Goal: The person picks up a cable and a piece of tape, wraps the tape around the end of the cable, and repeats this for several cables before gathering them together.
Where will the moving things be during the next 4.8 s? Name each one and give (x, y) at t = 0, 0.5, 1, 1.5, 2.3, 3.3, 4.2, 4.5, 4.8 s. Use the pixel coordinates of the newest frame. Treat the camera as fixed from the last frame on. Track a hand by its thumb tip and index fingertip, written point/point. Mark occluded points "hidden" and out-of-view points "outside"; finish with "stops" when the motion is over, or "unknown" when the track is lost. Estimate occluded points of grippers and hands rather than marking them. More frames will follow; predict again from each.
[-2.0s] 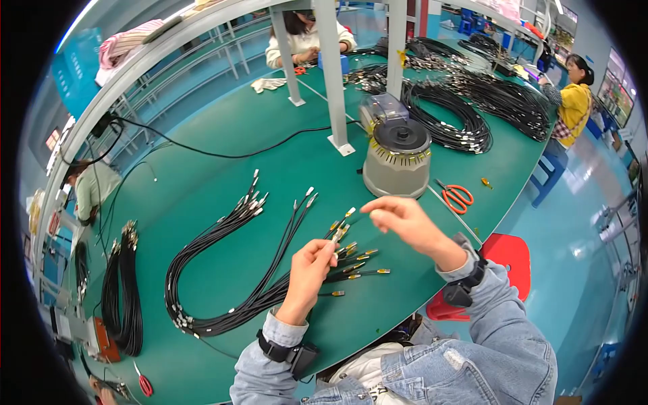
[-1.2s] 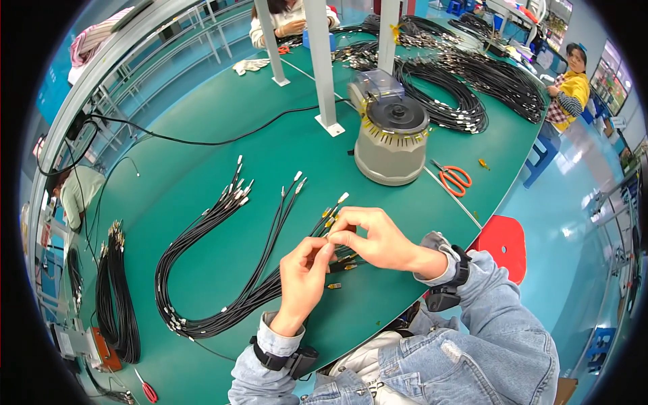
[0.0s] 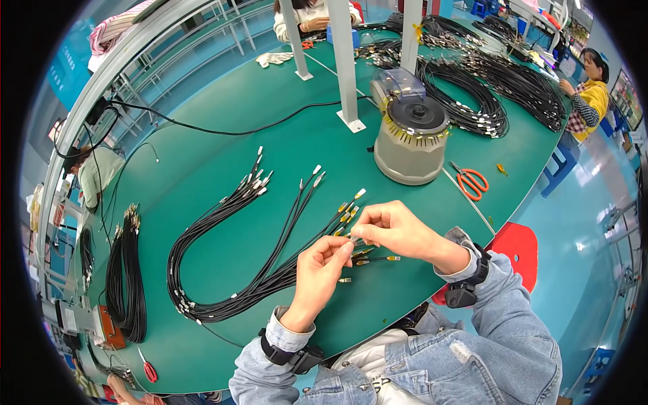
black cable with metal connector: (347, 240) (337, 240) (336, 241) (335, 229) (337, 231) (340, 226) (332, 233) stops
piece of yellow tape: hidden hidden (447, 109) (351, 212) (344, 227) stops
left hand: (349, 245)/(350, 241) (336, 244)/(339, 246) (335, 245)/(339, 245) (333, 232)/(338, 224) (335, 236)/(339, 226) (337, 236)/(341, 227) (327, 232)/(333, 235) (333, 234)/(340, 231) (335, 234)/(338, 226)
right hand: (355, 232)/(355, 237) (472, 108)/(468, 108) (455, 106)/(452, 100) (358, 224)/(353, 205) (346, 228)/(352, 208) (344, 228)/(351, 210) (347, 232)/(351, 217) (347, 232)/(349, 218) (345, 232)/(344, 222)

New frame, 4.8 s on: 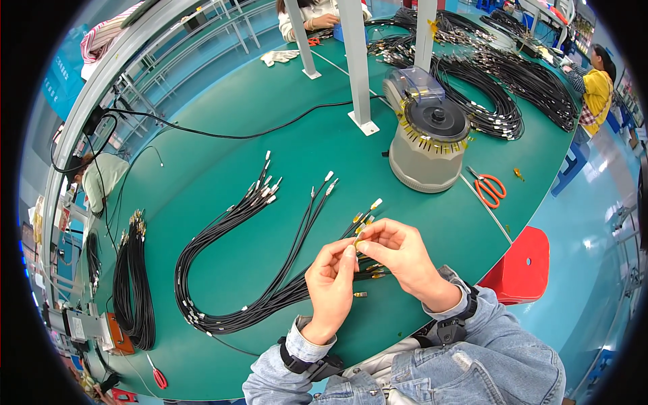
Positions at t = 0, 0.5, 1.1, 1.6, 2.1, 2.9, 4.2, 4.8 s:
right hand: (362, 247)/(361, 235) (360, 249)/(358, 243) (362, 254)/(362, 255) (363, 251)/(367, 252) stops

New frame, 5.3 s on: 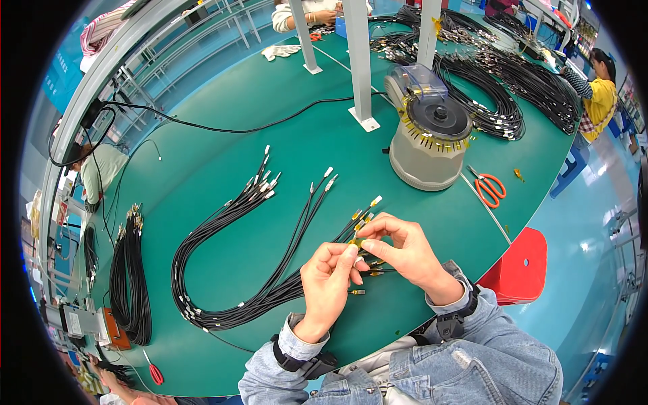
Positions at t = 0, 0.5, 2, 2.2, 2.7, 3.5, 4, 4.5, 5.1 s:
black cable with metal connector: (353, 248) (354, 249) (359, 253) (361, 255) (361, 278) (361, 300) stops
black cable with metal connector: (308, 206) (308, 206) (308, 206) (308, 206) (308, 206) (308, 206) (308, 206) (308, 203) (333, 219)
piece of yellow tape: (356, 242) (355, 242) (360, 248) (361, 247) (368, 256) (399, 255) (399, 255) (399, 255) hidden
piece of yellow tape: hidden hidden hidden hidden hidden (467, 114) (418, 148) (373, 186) (357, 212)
left hand: (352, 248)/(356, 252) (351, 247)/(358, 252) (354, 251)/(370, 264) (353, 250)/(369, 266) (360, 257)/(367, 255) (340, 238)/(337, 229) (328, 226)/(321, 216) (318, 212)/(311, 210) (337, 214)/(343, 211)
right hand: (367, 245)/(363, 241) (365, 249)/(363, 246) (365, 244)/(363, 251) (366, 243)/(364, 252) (406, 199)/(393, 201) (469, 107)/(468, 113) (427, 148)/(420, 147) (381, 186)/(377, 188) (362, 215)/(362, 215)

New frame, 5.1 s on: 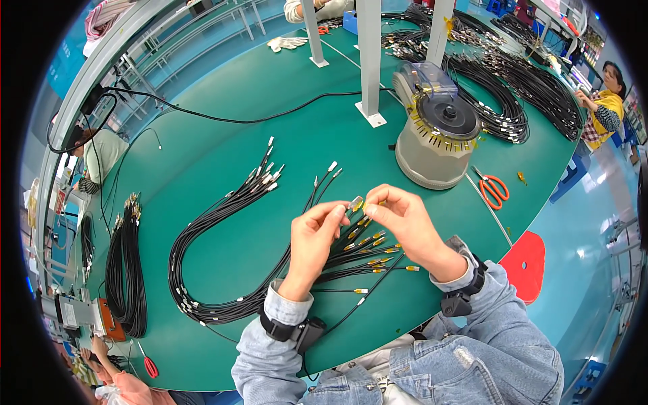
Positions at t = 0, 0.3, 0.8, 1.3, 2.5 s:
piece of yellow tape: (362, 209) (355, 221) (353, 218) (354, 222) (354, 223)
left hand: (342, 210)/(347, 207) (342, 221)/(349, 214) (346, 225)/(352, 216) (345, 223)/(352, 224) (344, 223)/(349, 226)
right hand: (368, 211)/(367, 211) (361, 228)/(361, 225) (360, 227)/(361, 223) (360, 229)/(362, 225) (360, 232)/(363, 229)

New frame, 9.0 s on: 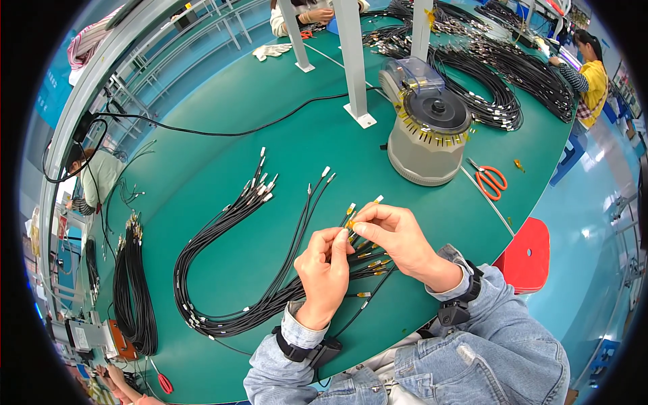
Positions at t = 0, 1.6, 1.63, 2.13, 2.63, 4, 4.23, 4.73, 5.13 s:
black cable with metal connector: (347, 233) (349, 231) (349, 231) (348, 232) (347, 232) (346, 242) (346, 241) (355, 244) hidden
left hand: (343, 232)/(343, 236) (345, 233)/(344, 215) (345, 234)/(344, 216) (345, 231)/(342, 220) (347, 233)/(347, 224) (345, 236)/(356, 251) (343, 238)/(354, 253) (356, 244)/(356, 233) (310, 221)/(305, 213)

